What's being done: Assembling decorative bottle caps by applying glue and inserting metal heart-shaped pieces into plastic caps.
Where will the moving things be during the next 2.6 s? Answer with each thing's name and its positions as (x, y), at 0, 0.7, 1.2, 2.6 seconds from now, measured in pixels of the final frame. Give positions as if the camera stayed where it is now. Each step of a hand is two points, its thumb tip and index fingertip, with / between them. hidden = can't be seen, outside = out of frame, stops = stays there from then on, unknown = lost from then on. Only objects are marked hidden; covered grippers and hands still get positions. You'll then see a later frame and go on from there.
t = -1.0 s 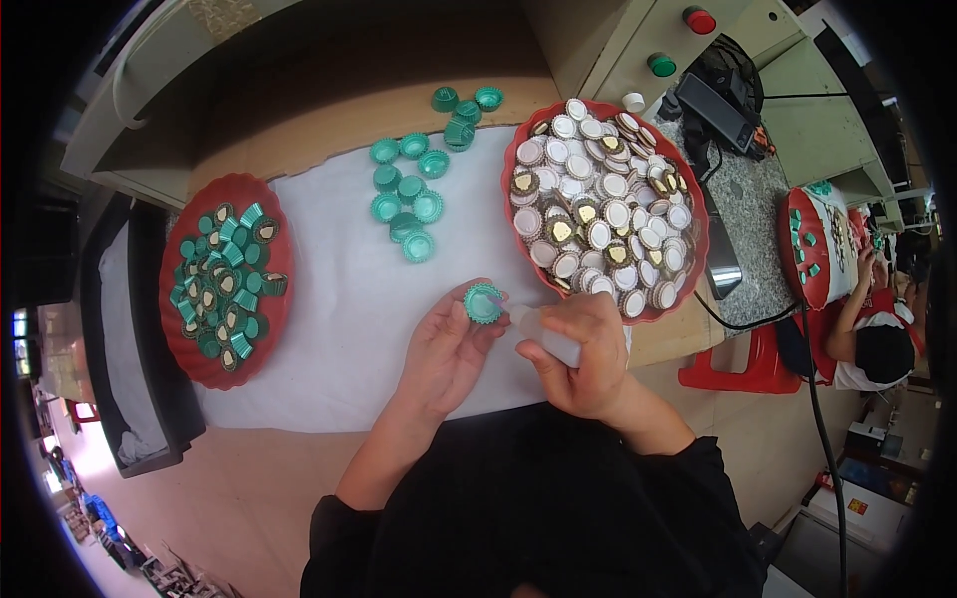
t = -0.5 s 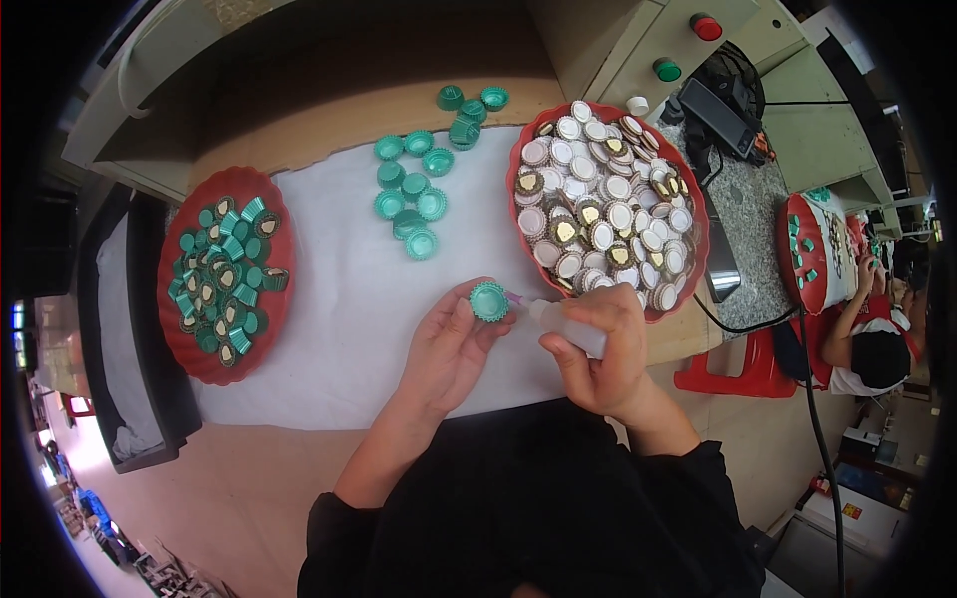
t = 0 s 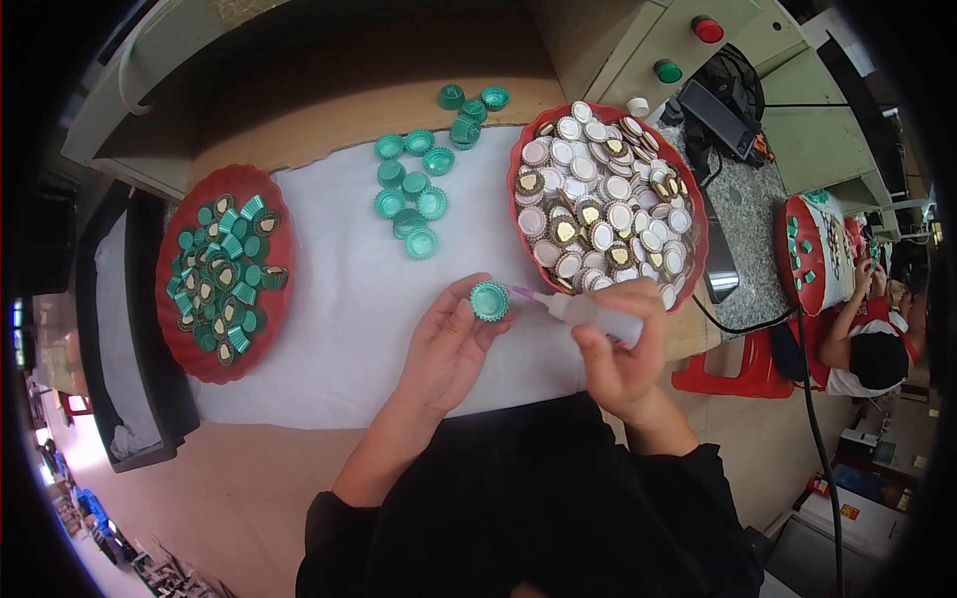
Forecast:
green plastic cap: (489, 300) (537, 356) hidden hidden
small glue bottle with pink nozzle: (592, 317) (568, 344) (587, 340) (569, 324)
left hand: (463, 303)/(488, 283) (566, 366)/(549, 308) (588, 352)/(581, 308) (574, 329)/(567, 299)
right hand: (571, 332)/(603, 298) (614, 358)/(613, 325) (683, 266)/(679, 257) (652, 194)/(648, 199)

